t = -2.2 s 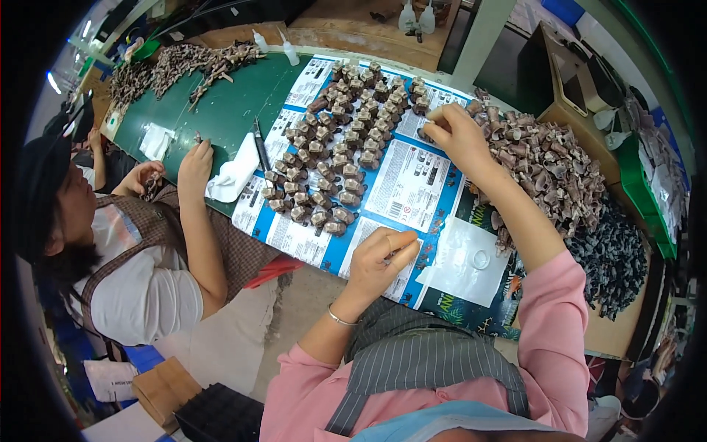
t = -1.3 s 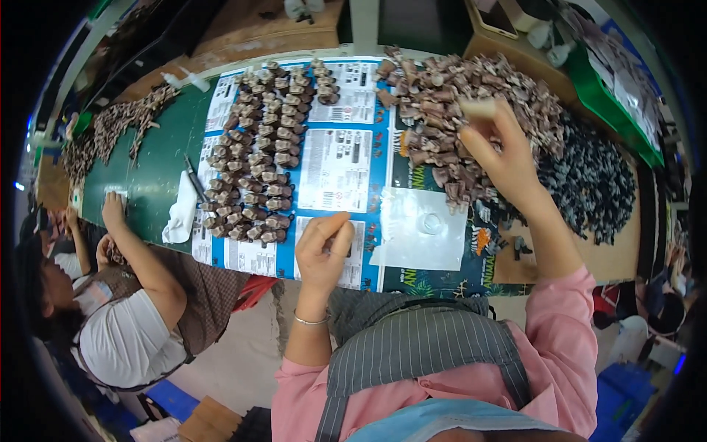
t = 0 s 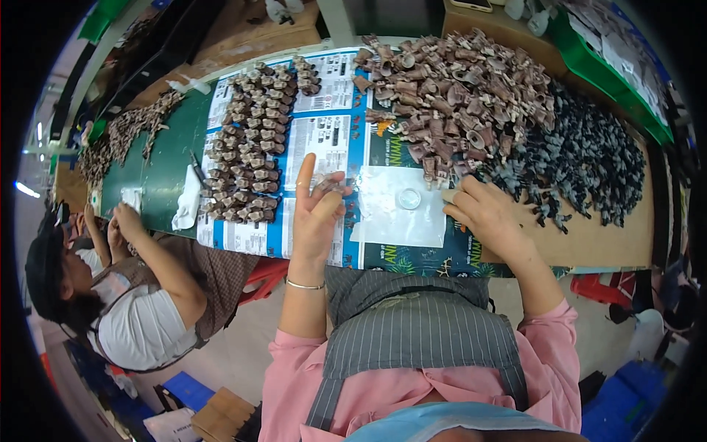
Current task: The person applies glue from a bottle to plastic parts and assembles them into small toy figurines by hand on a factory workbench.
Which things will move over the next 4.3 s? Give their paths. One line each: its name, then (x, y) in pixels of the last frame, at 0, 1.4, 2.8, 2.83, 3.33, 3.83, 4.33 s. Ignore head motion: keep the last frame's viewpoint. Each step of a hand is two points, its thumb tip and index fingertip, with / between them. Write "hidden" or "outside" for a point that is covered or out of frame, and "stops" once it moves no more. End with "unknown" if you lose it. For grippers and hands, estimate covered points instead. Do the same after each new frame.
brown plastic torso part: (329, 188) (318, 223) (369, 218) (369, 218) (382, 195) (374, 192) (345, 194)
dark grey plastic legs part: hidden (412, 197) (413, 201) (413, 202) (415, 203) (379, 201) (337, 203)
left hand: (338, 196)/(313, 158) (299, 225)/(301, 193) (354, 205)/(351, 184) (354, 204)/(352, 184) (359, 187)/(356, 170) (355, 199)/(358, 177) (327, 200)/(331, 178)
right hand: (451, 213)/(454, 203) (428, 206)/(435, 197) (425, 209)/(431, 200) (424, 210)/(431, 201) (427, 211)/(434, 196) (396, 208)/(402, 195) (364, 205)/(366, 196)

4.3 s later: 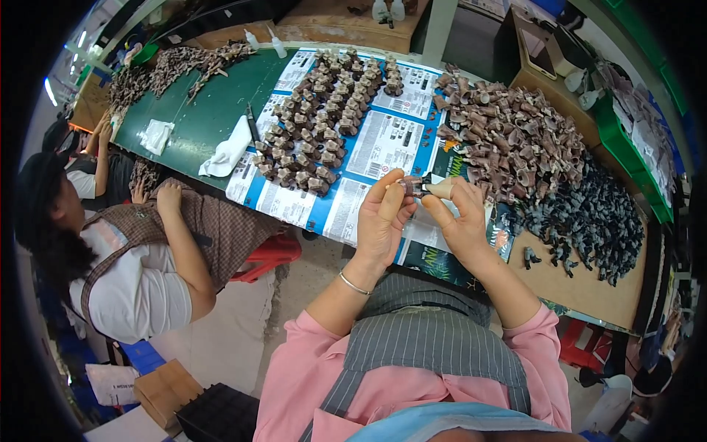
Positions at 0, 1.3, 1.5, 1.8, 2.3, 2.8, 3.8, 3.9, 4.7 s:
brown plastic torso part: (412, 187) hidden hidden hidden hidden (401, 106) (390, 96) stops
dark grey plastic legs part: (425, 185) hidden hidden hidden hidden (408, 112) hidden hidden hidden
left hand: (394, 187)/(399, 170) (420, 215)/(419, 191) (422, 219)/(419, 194) (423, 222)/(416, 195) (420, 223)/(416, 197) (405, 203)/(399, 170) (393, 185)/(395, 174) (399, 184)/(401, 174) (414, 145)/(408, 124)
right hand: (426, 202)/(431, 194) (422, 205)/(420, 196) (420, 206)/(421, 198) (421, 212)/(422, 202) (419, 212)/(421, 207) (411, 107)/(414, 102) (664, 332)/(654, 345) (660, 339)/(650, 351) (635, 395)/(625, 396)

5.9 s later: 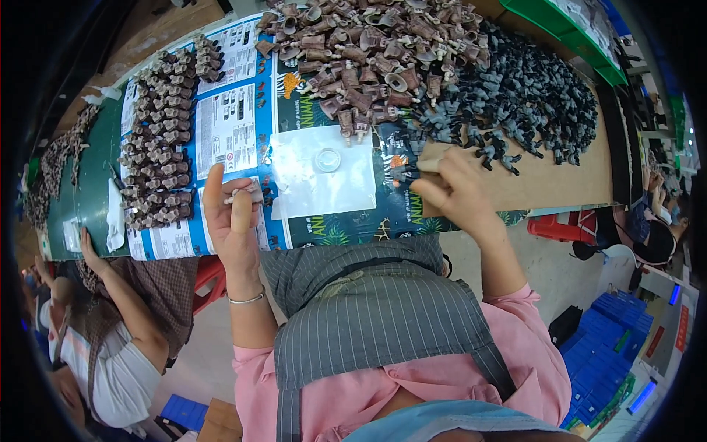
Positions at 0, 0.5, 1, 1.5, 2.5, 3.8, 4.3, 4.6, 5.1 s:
brown plastic torso part: (250, 194) (272, 179) (280, 180) (295, 163) (252, 189) hidden hidden hidden (250, 107)
dark grey plastic legs part: (405, 173) (365, 158) (342, 152) (335, 147) (274, 187) hidden hidden hidden (268, 104)
left hand: (243, 194)/(220, 166) (259, 185)/(255, 164) (272, 185)/(268, 165) (280, 166)/(282, 148) (245, 186)/(235, 162) (283, 189)/(262, 166) (287, 188)/(266, 166) (285, 194)/(264, 170) (272, 192)/(230, 166)
right hand: (418, 184)/(426, 162) (376, 177)/(383, 162) (352, 167)/(354, 156) (342, 167)/(347, 154) (278, 199)/(283, 189) (262, 190)/(259, 183) (271, 187)/(266, 180) (260, 193)/(255, 186) (255, 102)/(262, 95)

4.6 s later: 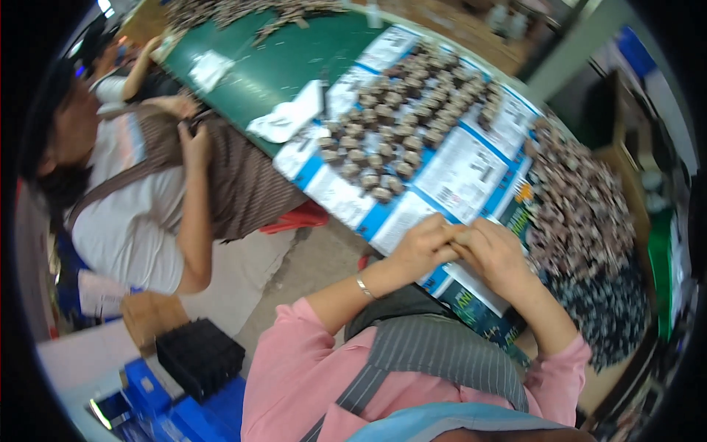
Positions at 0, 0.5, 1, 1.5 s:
left hand: (456, 254)/(464, 229) (456, 248)/(453, 205) (461, 243)/(463, 223) (466, 241)/(469, 225)
right hand: (458, 248)/(464, 242) (504, 184)/(509, 183) (487, 125)/(492, 114) (567, 255)/(574, 245)

